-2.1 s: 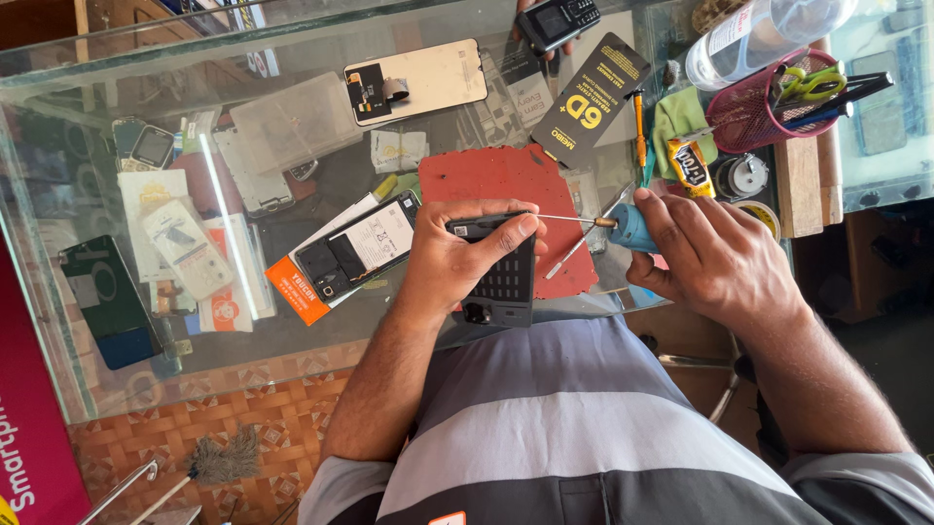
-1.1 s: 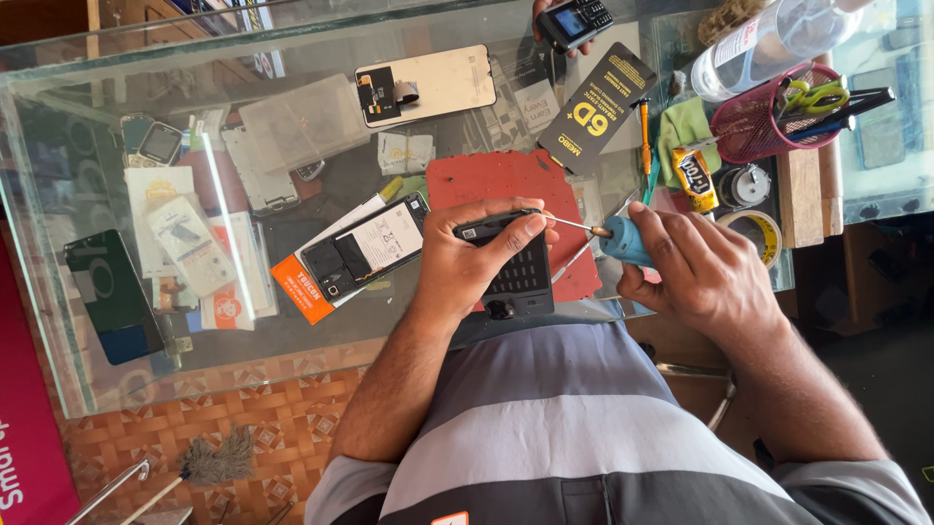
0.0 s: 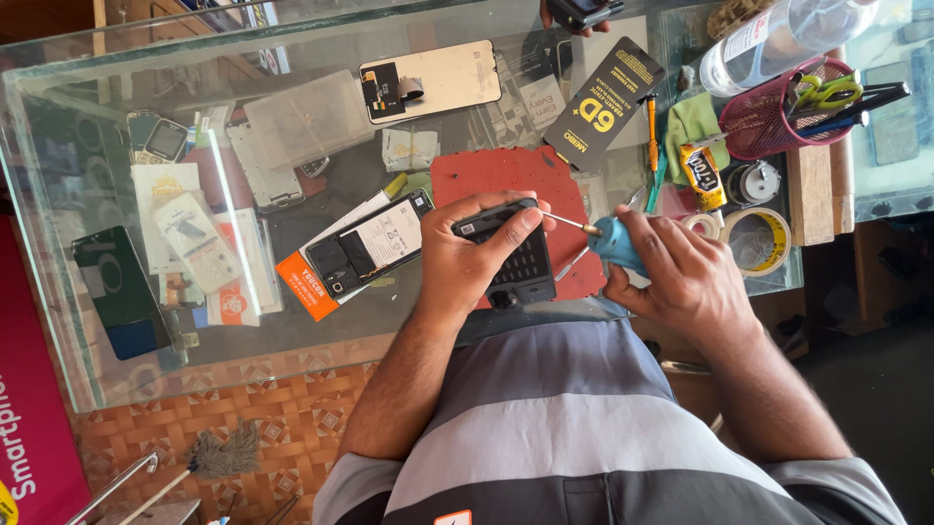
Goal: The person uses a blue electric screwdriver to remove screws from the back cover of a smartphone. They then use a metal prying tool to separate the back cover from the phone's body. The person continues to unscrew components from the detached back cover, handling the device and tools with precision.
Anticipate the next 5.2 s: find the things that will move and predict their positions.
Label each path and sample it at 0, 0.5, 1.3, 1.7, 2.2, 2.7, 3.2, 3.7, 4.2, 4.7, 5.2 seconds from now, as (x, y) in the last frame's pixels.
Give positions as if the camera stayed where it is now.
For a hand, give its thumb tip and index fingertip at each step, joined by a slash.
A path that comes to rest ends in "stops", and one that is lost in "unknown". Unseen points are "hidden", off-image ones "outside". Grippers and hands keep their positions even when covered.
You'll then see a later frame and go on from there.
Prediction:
blue electric screwdriver: (616, 242) (618, 244) (606, 278) (599, 280) (586, 290) (580, 298) (570, 298) (567, 269) (570, 282) (586, 296) (602, 327)
grey phone back cover: (515, 257) (485, 246) stops
left hand: (534, 214)/(533, 198) (498, 183)/(483, 157) (515, 234)/(505, 230) (508, 233)/(501, 229) (512, 243)/(491, 235) (498, 246)/(484, 239) (482, 244)/(472, 243) (402, 211)/(402, 196) (471, 256)/(475, 240) (489, 278)/(484, 270) (501, 322)/(481, 319)
right hand: (617, 260)/(628, 206) (617, 263)/(614, 205) (608, 307)/(603, 239) (605, 309)/(598, 241) (593, 321)/(580, 251) (591, 325)/(577, 272) (582, 326)/(570, 273) (574, 295)/(569, 250) (580, 311)/(562, 249) (602, 326)/(571, 261) (627, 357)/(573, 298)

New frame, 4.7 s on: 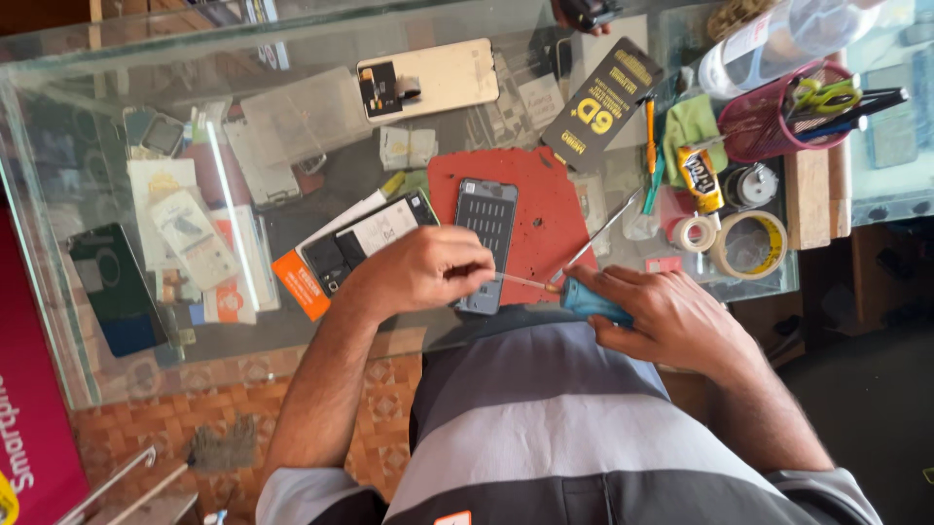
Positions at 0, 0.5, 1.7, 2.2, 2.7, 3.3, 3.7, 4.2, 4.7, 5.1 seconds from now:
blue electric screwdriver: (585, 300) (600, 331) (576, 303) (543, 285) (576, 251) (579, 250) (578, 246) (578, 254) (594, 256) (597, 253)
grey phone back cover: (483, 238) (483, 238) (483, 238) (483, 238) (483, 238) (483, 238) (483, 238) (493, 240) (479, 272) (478, 280)
open smartphone body with white battery label: (368, 244) (368, 244) (368, 244) (368, 244) (375, 239) (319, 224) (348, 241) (338, 246) stops
left hand: (488, 282)/(483, 274) (501, 328)/(480, 323) (474, 261)/(469, 261) (416, 240)/(408, 241) (409, 273)/(379, 214) (342, 262)/(313, 212) (406, 260)/(361, 220) (515, 205)/(472, 159) (494, 229)/(501, 209) (501, 239)/(504, 224)
right hand: (600, 330)/(570, 265) (625, 361)/(572, 302) (585, 337)/(565, 265) (553, 307)/(533, 273) (560, 266)/(560, 246) (562, 264)/(560, 240) (573, 248)/(563, 235) (576, 275)/(571, 238) (597, 274)/(594, 211) (599, 268)/(602, 211)

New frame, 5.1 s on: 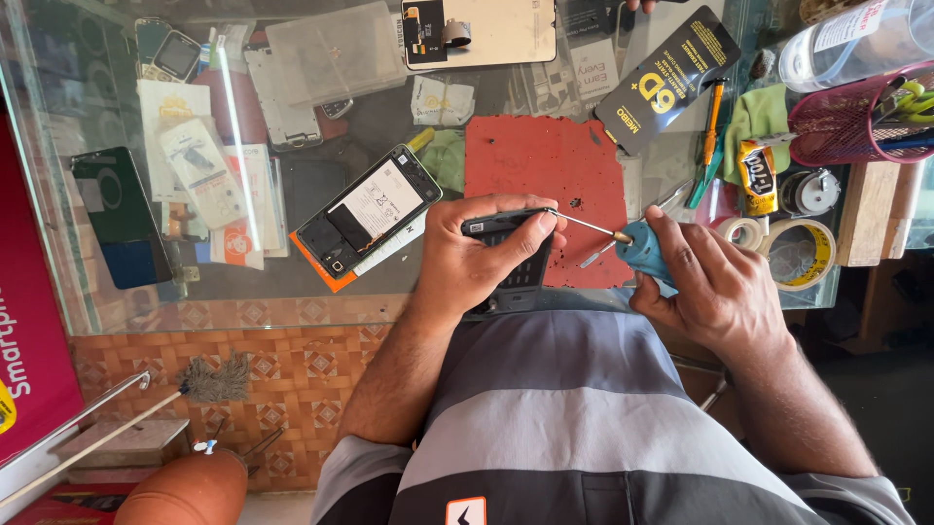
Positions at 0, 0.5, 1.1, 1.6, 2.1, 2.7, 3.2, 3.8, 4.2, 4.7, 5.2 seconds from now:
blue electric screwdriver: (642, 249) (651, 253) (662, 249) (659, 248) (664, 250) (664, 249) (671, 249) (667, 252) stops
left hand: (546, 222)/(551, 206) (549, 227)/(556, 214) (559, 231)/(566, 211) (566, 241)/(570, 221) (573, 244)/(574, 223) (574, 247)/(574, 232) (566, 245)/(569, 230) stops
right hand: (640, 265)/(658, 206) (649, 266)/(668, 207) (659, 260)/(677, 202) (660, 256)/(670, 196) (662, 261)/(679, 202) (664, 257)/(676, 201) (665, 260)/(687, 204) (663, 262)/(681, 205) stops

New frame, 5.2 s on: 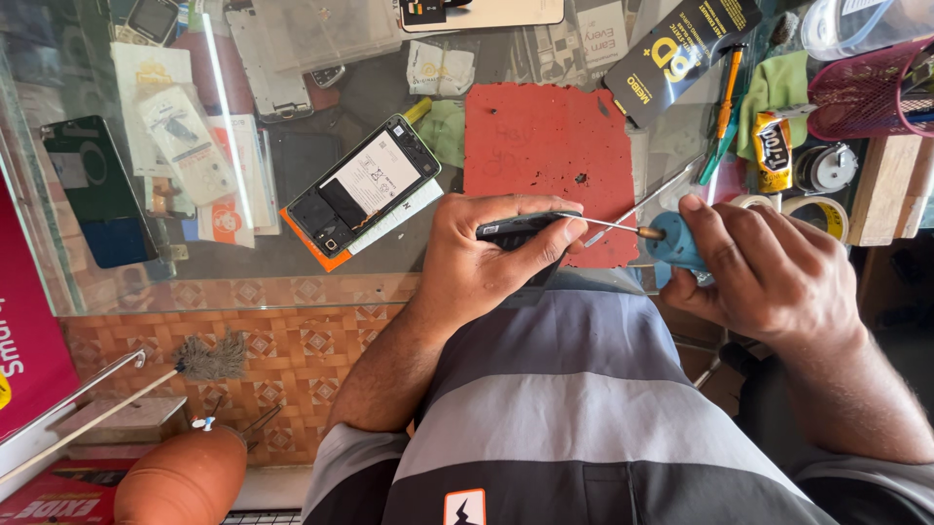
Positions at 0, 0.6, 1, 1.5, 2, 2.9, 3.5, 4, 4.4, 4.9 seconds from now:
blue electric screwdriver: (674, 241) (671, 240) (661, 245) (650, 249) (658, 240) (630, 250) (629, 251) (625, 249) (620, 248) (645, 240)
grey phone back cover: (527, 249) (527, 255) (519, 257) (566, 242) (553, 222) (547, 226) (548, 223) (550, 225) (548, 227) (544, 215)
left hand: (572, 230)/(574, 208) (569, 227)/(571, 206) (557, 221)/(560, 206) (576, 204)/(575, 162) (450, 149)/(547, 113) (575, 184)/(570, 152) (571, 182)/(562, 147) (575, 184)/(569, 155) (577, 182)/(572, 160) (532, 172)/(530, 118)
right hand: (676, 248)/(694, 192) (665, 254)/(691, 193) (661, 253)/(682, 194) (654, 270)/(675, 199) (649, 266)/(671, 194) (620, 265)/(652, 204) (617, 266)/(656, 206) (614, 263)/(651, 202) (610, 265)/(650, 202) (634, 261)/(662, 197)

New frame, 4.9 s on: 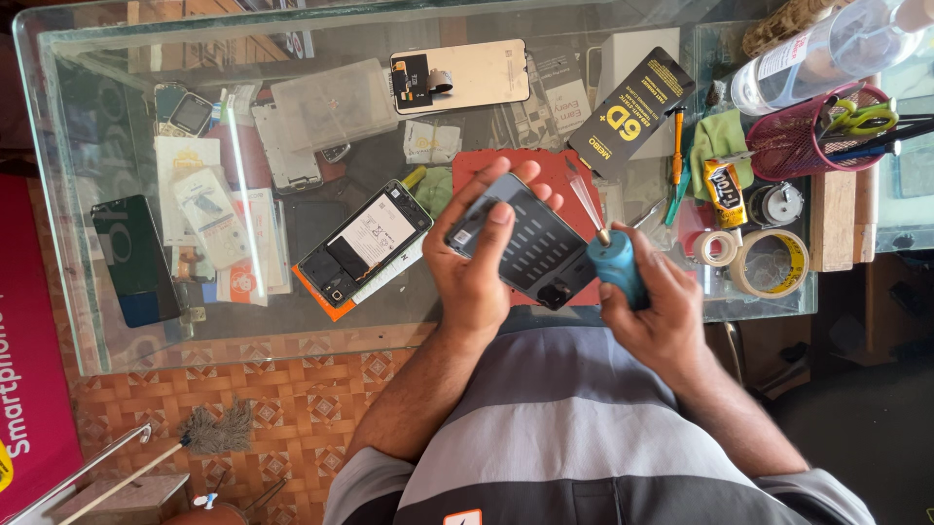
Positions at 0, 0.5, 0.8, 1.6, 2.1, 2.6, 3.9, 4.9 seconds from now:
blue electric screwdriver: (616, 262) (653, 266) (635, 284) (595, 297) (590, 298) (590, 300) (590, 301) (592, 280)
grey phone back cover: (522, 242) (502, 222) (503, 227) (443, 182) (445, 192) (444, 192) (441, 191) (448, 175)
left hand: (508, 206)/(504, 165) (436, 180)/(447, 138) (456, 175)/(447, 139) (521, 248)/(510, 174) (543, 244)/(528, 188) (543, 244)/(527, 188) (542, 250)/(526, 187) (538, 224)/(518, 162)
right hand: (609, 282)/(625, 224) (645, 286)/(651, 231) (629, 298)/(621, 242) (588, 313)/(603, 246) (582, 316)/(600, 257) (583, 318)/(601, 260) (585, 319)/(595, 258) (586, 299)/(604, 239)

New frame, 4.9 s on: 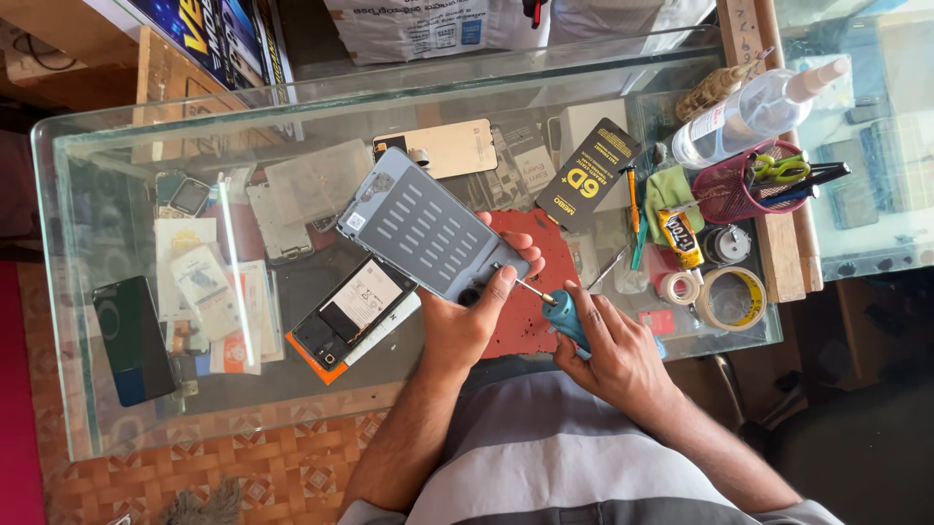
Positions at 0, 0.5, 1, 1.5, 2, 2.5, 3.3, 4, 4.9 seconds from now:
grey phone back cover: (428, 230) (425, 228) (413, 229) (417, 235) (424, 227) (440, 216) (440, 214) (434, 216) (432, 217)

